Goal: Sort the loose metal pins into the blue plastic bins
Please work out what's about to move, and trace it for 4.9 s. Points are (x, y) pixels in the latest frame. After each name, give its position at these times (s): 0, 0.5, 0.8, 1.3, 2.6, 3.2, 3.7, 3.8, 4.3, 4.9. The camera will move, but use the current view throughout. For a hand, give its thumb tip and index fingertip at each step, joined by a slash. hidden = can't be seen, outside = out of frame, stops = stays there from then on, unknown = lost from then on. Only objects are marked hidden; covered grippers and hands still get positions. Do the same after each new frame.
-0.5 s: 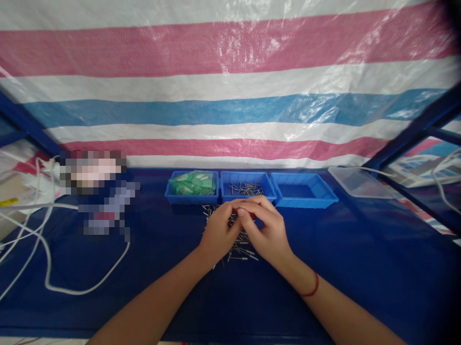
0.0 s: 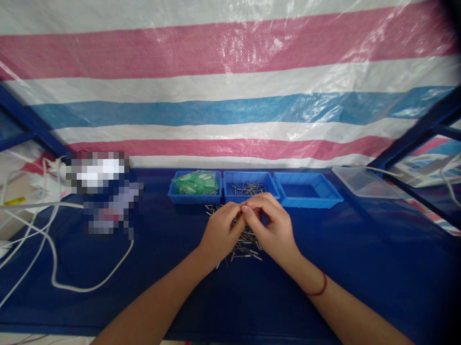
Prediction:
silver metal pin: hidden hidden hidden hidden hidden (243, 206) (247, 205) (246, 205) (244, 203) (274, 178)
left hand: (247, 214)/(248, 222) (249, 214)/(249, 221) (249, 214)/(249, 221) (248, 214)/(249, 216) (247, 228)/(244, 225) (238, 206)/(239, 210) (245, 213)/(248, 212) (245, 213)/(247, 214) (239, 206)/(240, 206) (239, 209)/(240, 197)
right hand: (247, 210)/(245, 211) (248, 208)/(247, 210) (249, 207)/(248, 210) (247, 206)/(247, 207) (262, 196)/(260, 199) (251, 208)/(247, 211) (250, 204)/(250, 206) (249, 206)/(249, 207) (251, 207)/(248, 209) (281, 186)/(279, 187)

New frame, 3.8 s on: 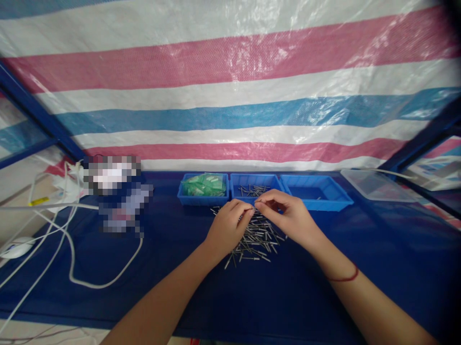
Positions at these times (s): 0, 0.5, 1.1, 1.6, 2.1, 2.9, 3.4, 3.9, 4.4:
silver metal pin: (254, 205) (252, 203) (281, 179) hidden hidden hidden hidden hidden hidden
left hand: (253, 213)/(255, 214) (248, 206)/(248, 207) (247, 209)/(248, 198) (259, 226)/(260, 224) (251, 213)/(252, 214) (247, 207)/(249, 206) (245, 203)/(247, 203) (267, 241)/(264, 228) (261, 228)/(259, 228)
right hand: (258, 206)/(257, 207) (259, 207)/(256, 210) (289, 187)/(287, 189) (283, 190)/(282, 188) (257, 215)/(254, 219) (252, 215)/(247, 218) (253, 208)/(251, 208) (313, 182)/(317, 179) (273, 204)/(266, 204)

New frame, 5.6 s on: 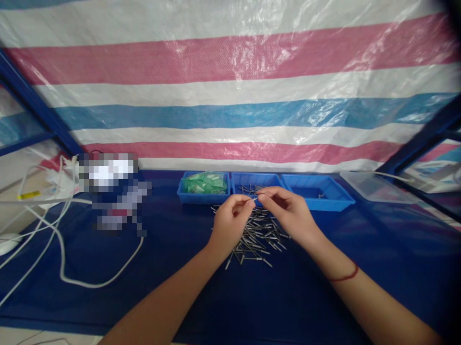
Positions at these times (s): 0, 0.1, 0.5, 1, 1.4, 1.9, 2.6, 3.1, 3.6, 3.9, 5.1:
silver metal pin: (255, 199) (257, 199) (254, 197) (250, 196) (304, 175) hidden hidden hidden hidden hidden hidden
left hand: (252, 203)/(251, 204) (254, 205)/(254, 206) (252, 204)/(252, 199) (248, 199)/(244, 192) (259, 216)/(262, 213) (268, 230)/(265, 228) (255, 212)/(259, 212) (258, 213)/(256, 211) (255, 209)/(255, 209) (253, 208)/(254, 207) (272, 254)/(264, 241)
right hand: (260, 199)/(257, 198) (260, 198)/(258, 195) (260, 198)/(258, 196) (257, 203)/(251, 204) (311, 180)/(309, 180) (262, 204)/(259, 206) (261, 216)/(257, 210) (260, 216)/(254, 216) (257, 219)/(251, 223) (257, 215)/(252, 219) unknown

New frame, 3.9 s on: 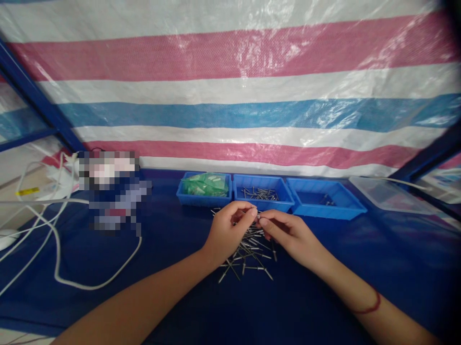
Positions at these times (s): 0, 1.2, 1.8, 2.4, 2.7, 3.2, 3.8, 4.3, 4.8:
silver metal pin: hidden hidden (262, 220) (256, 214) (263, 216) (264, 218) (266, 216) (302, 183) hidden
left hand: (256, 213)/(257, 212) (275, 263)/(266, 248) (260, 223)/(262, 226) (249, 213)/(252, 218) (259, 220)/(261, 221) (267, 229)/(266, 228) (263, 223)/(261, 223) (270, 243)/(267, 237) (268, 252)/(265, 251)

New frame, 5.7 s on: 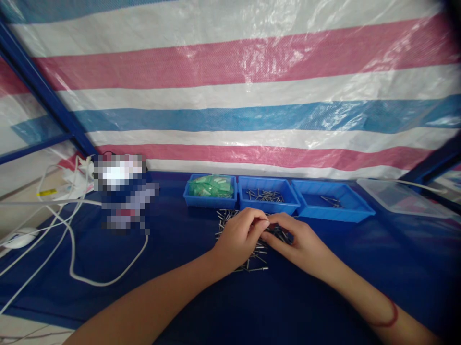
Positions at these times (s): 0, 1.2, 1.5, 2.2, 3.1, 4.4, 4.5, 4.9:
silver metal pin: (265, 223) (267, 221) (267, 221) (311, 190) hidden hidden hidden hidden
left hand: (265, 222)/(267, 225) (266, 221)/(265, 220) (266, 221)/(266, 221) (277, 244)/(276, 230) (270, 247)/(263, 243) (267, 229)/(267, 233) (266, 225)/(267, 229) (252, 214)/(255, 216)
right hand: (266, 233)/(260, 228) (265, 229)/(260, 228) (265, 227)/(260, 228) (313, 191)/(314, 195) (288, 209)/(285, 212) (258, 280)/(259, 289) (255, 279)/(256, 288) (249, 285)/(254, 291)

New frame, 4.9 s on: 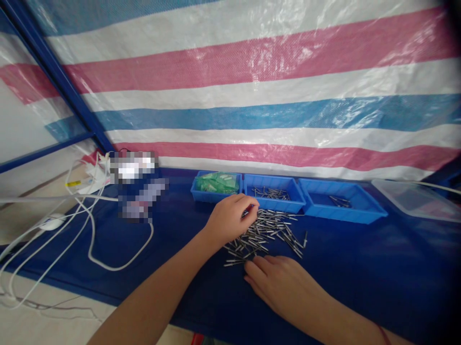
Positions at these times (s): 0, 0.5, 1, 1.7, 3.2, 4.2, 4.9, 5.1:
silver metal pin: hidden hidden (260, 224) (278, 224) (297, 189) hidden hidden hidden
left hand: (256, 209)/(259, 211) (261, 215)/(265, 218) (262, 213)/(264, 215) (282, 235)/(282, 239) (270, 227)/(266, 219) (269, 223)/(268, 222) (274, 227)/(276, 228) (276, 229)/(277, 233)
right hand: (251, 276)/(255, 282) (254, 275)/(255, 283) (271, 233)/(262, 234) (281, 224)/(277, 226) (307, 198)/(306, 201) (271, 230)/(265, 226) (279, 221)/(279, 222) (278, 224)/(280, 223)

